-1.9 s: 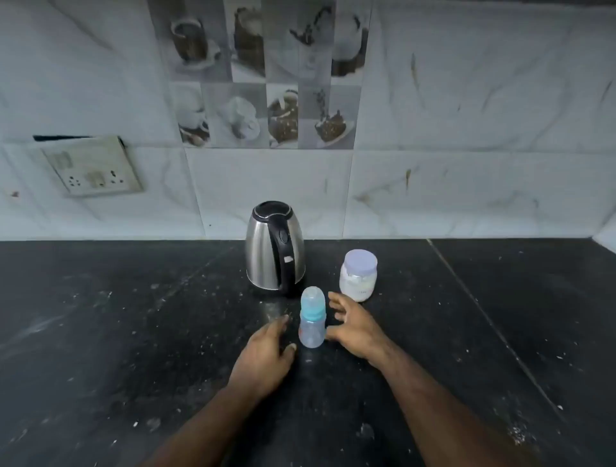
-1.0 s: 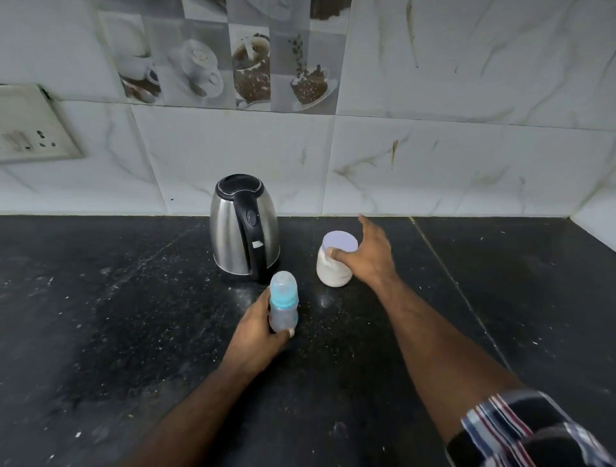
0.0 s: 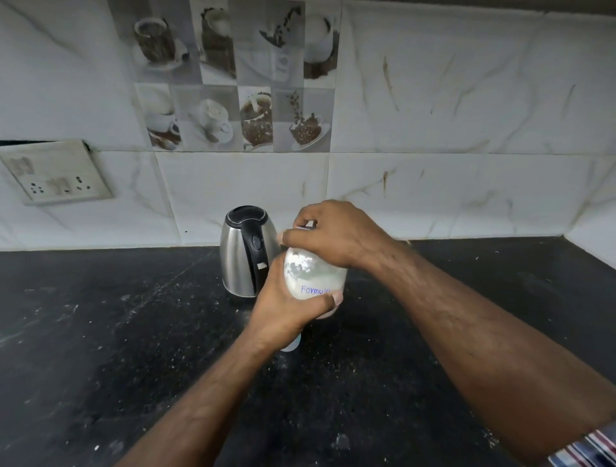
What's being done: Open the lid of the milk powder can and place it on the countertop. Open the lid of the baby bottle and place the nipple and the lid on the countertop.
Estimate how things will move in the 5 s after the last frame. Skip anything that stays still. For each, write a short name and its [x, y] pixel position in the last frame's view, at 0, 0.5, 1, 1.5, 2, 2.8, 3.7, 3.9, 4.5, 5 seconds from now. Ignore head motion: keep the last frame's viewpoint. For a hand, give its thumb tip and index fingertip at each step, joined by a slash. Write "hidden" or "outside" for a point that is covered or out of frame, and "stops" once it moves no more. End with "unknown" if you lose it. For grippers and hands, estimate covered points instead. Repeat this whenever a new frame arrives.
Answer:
clear jar of milk powder: [314, 276] [303, 282] [298, 278] [303, 280] [304, 276] [336, 281] [351, 286] [344, 280] [334, 282] [326, 275]
lavender jar lid: [310, 231] [308, 235] [305, 239] [309, 240] [312, 235] [349, 342] [337, 350] [337, 350] [337, 350] [338, 345]
translucent baby bottle: [291, 342] [291, 342] [291, 342] [291, 342] [291, 342] [291, 342] [291, 342] [291, 342] [291, 342] [288, 327]
left hand: [334, 298]/[311, 256] [316, 305]/[309, 270] [319, 304]/[300, 255] [325, 306]/[300, 254] [326, 306]/[302, 254] [349, 319]/[324, 276] [349, 334]/[323, 288] [330, 340]/[316, 317] [298, 352]/[293, 343] [303, 341]/[276, 312]
right hand: [279, 232]/[295, 233] [268, 236]/[269, 237] [292, 243]/[270, 214] [292, 252]/[280, 227] [315, 252]/[284, 221] [356, 365]/[353, 329] [334, 299]/[344, 262] [331, 293]/[346, 259] [328, 299]/[345, 260] [339, 351]/[337, 326]

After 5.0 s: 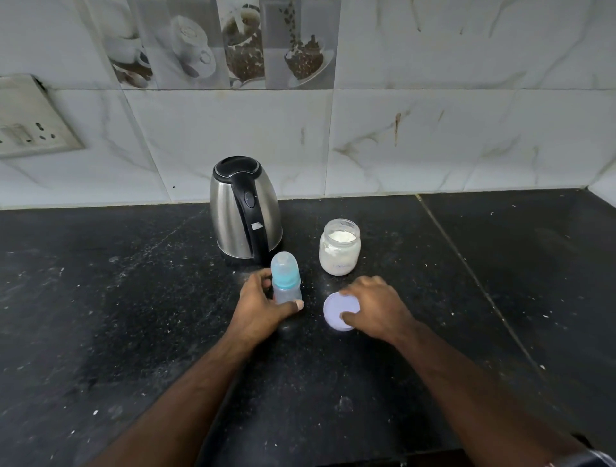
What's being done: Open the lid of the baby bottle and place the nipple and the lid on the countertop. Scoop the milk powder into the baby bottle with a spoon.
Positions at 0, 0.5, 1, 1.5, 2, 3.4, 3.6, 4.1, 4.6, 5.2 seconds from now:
lavender jar lid: [342, 310] [355, 303] stops
translucent baby bottle: [288, 296] [290, 301] [274, 299] [270, 305] [272, 310] [257, 294] [262, 294] [260, 292] [247, 306] [267, 289]
clear dome bottle cap: [284, 263] [288, 265] [282, 253] [306, 213] [313, 269] [307, 238] [302, 266] [303, 273] [294, 307] [299, 309]
nipple with teal ring: [286, 278] [290, 275] [279, 273] [277, 268] [280, 275] [289, 248] [287, 270] [293, 273] [291, 297] [299, 297]
left hand: [304, 307]/[275, 275] [306, 295]/[289, 279] [300, 277]/[291, 263] [293, 279]/[286, 267] [305, 291]/[289, 268] [279, 264]/[272, 253] [283, 269]/[281, 257] [289, 274]/[278, 258] [273, 281]/[255, 270] [292, 266]/[270, 255]
right hand: [342, 315]/[340, 288] [273, 284]/[279, 249] [278, 267]/[271, 244] [308, 219]/[294, 191] [272, 271]/[285, 261] [293, 265]/[283, 235] [287, 295]/[274, 256] [285, 300]/[279, 256] [292, 322]/[290, 283] [336, 275]/[329, 260]

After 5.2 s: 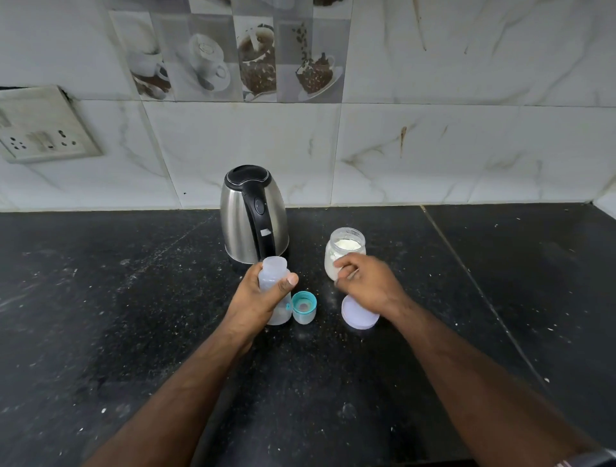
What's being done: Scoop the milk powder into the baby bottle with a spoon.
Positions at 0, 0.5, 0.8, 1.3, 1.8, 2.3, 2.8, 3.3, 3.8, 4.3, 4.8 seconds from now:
translucent baby bottle: [276, 293] [314, 245] [315, 242] [312, 243] [310, 245] [311, 249] stops
left hand: [299, 272]/[278, 261] [332, 242]/[312, 224] [333, 240]/[312, 224] [330, 240]/[310, 223] [328, 240]/[308, 223] [329, 246]/[308, 229] [331, 248]/[309, 231] [329, 249]/[303, 231] [333, 249]/[310, 230] [332, 248]/[308, 229] [331, 249]/[305, 230]
right hand: [342, 282]/[335, 267] [352, 244]/[355, 240] [352, 247]/[356, 242] [352, 241]/[351, 236] [351, 245]/[352, 237] [356, 229]/[351, 229] [358, 233]/[350, 233] [346, 244]/[346, 239] [368, 240]/[372, 235] [373, 240]/[375, 236] [380, 241]/[375, 237]

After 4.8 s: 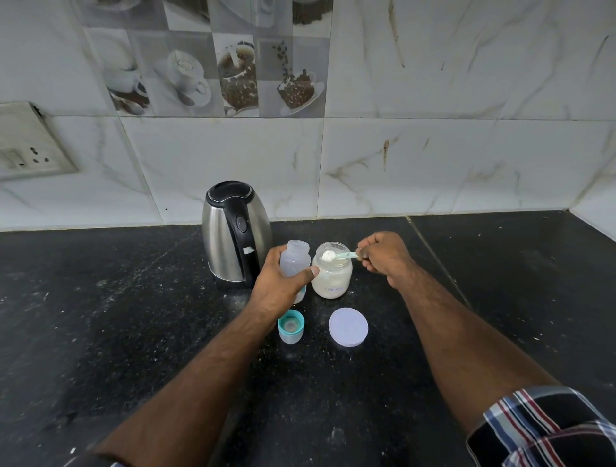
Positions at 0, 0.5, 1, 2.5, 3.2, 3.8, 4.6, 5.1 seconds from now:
translucent baby bottle: [295, 270] [298, 271] [299, 272] [300, 269] [299, 271] [299, 273] [289, 276] [288, 280]
small pale green measuring spoon: [339, 255] [338, 248] [325, 234] [310, 237] [313, 240] [315, 231] [332, 253] [331, 255]
left hand: [316, 266]/[289, 247] [316, 270]/[295, 249] [319, 273]/[300, 249] [318, 267]/[301, 248] [321, 267]/[300, 248] [317, 271]/[298, 251] [306, 273]/[285, 258] [305, 276]/[283, 261]
right hand: [366, 256]/[361, 251] [363, 251]/[362, 244] [350, 229]/[354, 220] [333, 226]/[325, 228] [332, 231]/[332, 227] [341, 226]/[350, 219] [344, 242]/[348, 239] [345, 248]/[333, 248]

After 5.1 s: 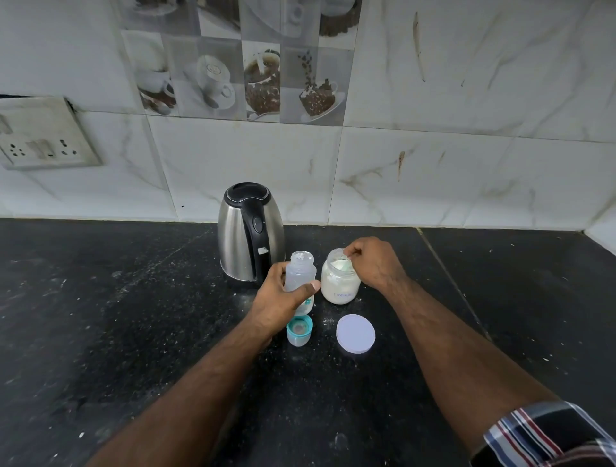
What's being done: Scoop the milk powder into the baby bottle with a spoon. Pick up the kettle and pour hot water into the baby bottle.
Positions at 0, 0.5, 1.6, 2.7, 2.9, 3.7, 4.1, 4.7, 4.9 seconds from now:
translucent baby bottle: [300, 282] [289, 286] [218, 285] [152, 271] [138, 277] [131, 289] [131, 287] stops
steel kettle with black handle: [250, 234] [250, 234] [239, 231] [197, 259] [170, 281] [141, 311] [144, 308] [155, 303] [153, 302]
left hand: [318, 280]/[296, 263] [307, 286]/[289, 268] [235, 287]/[224, 269] [166, 270]/[151, 256] [152, 278]/[138, 261] [142, 293]/[138, 270] [142, 292]/[135, 269] [140, 289]/[133, 267] [141, 287]/[134, 265]
right hand: [357, 254]/[345, 254] [341, 258]/[335, 252] [275, 205]/[246, 232] [256, 217]/[236, 248] [236, 227]/[219, 265] [201, 239]/[197, 280] [201, 232]/[193, 275] [204, 219]/[199, 262] [203, 218]/[194, 261]

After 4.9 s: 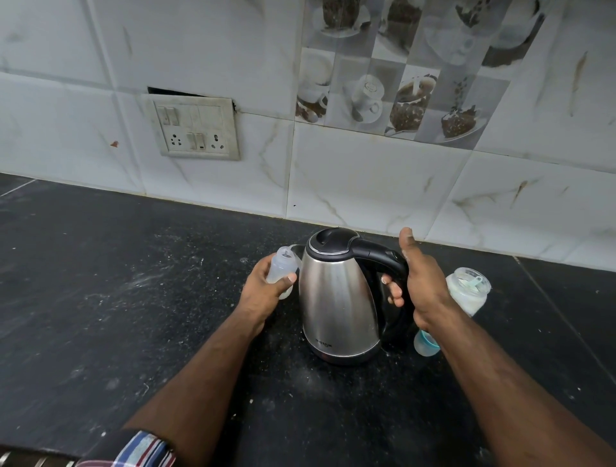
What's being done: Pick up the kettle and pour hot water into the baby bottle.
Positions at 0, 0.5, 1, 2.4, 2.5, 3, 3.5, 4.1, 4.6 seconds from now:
left hand: [295, 277]/[284, 257] [290, 281]/[277, 261] stops
right hand: [406, 227]/[375, 264] [405, 222]/[379, 259] [402, 219]/[378, 255] [394, 214]/[375, 252] [392, 213]/[373, 251] [390, 210]/[371, 251] stops

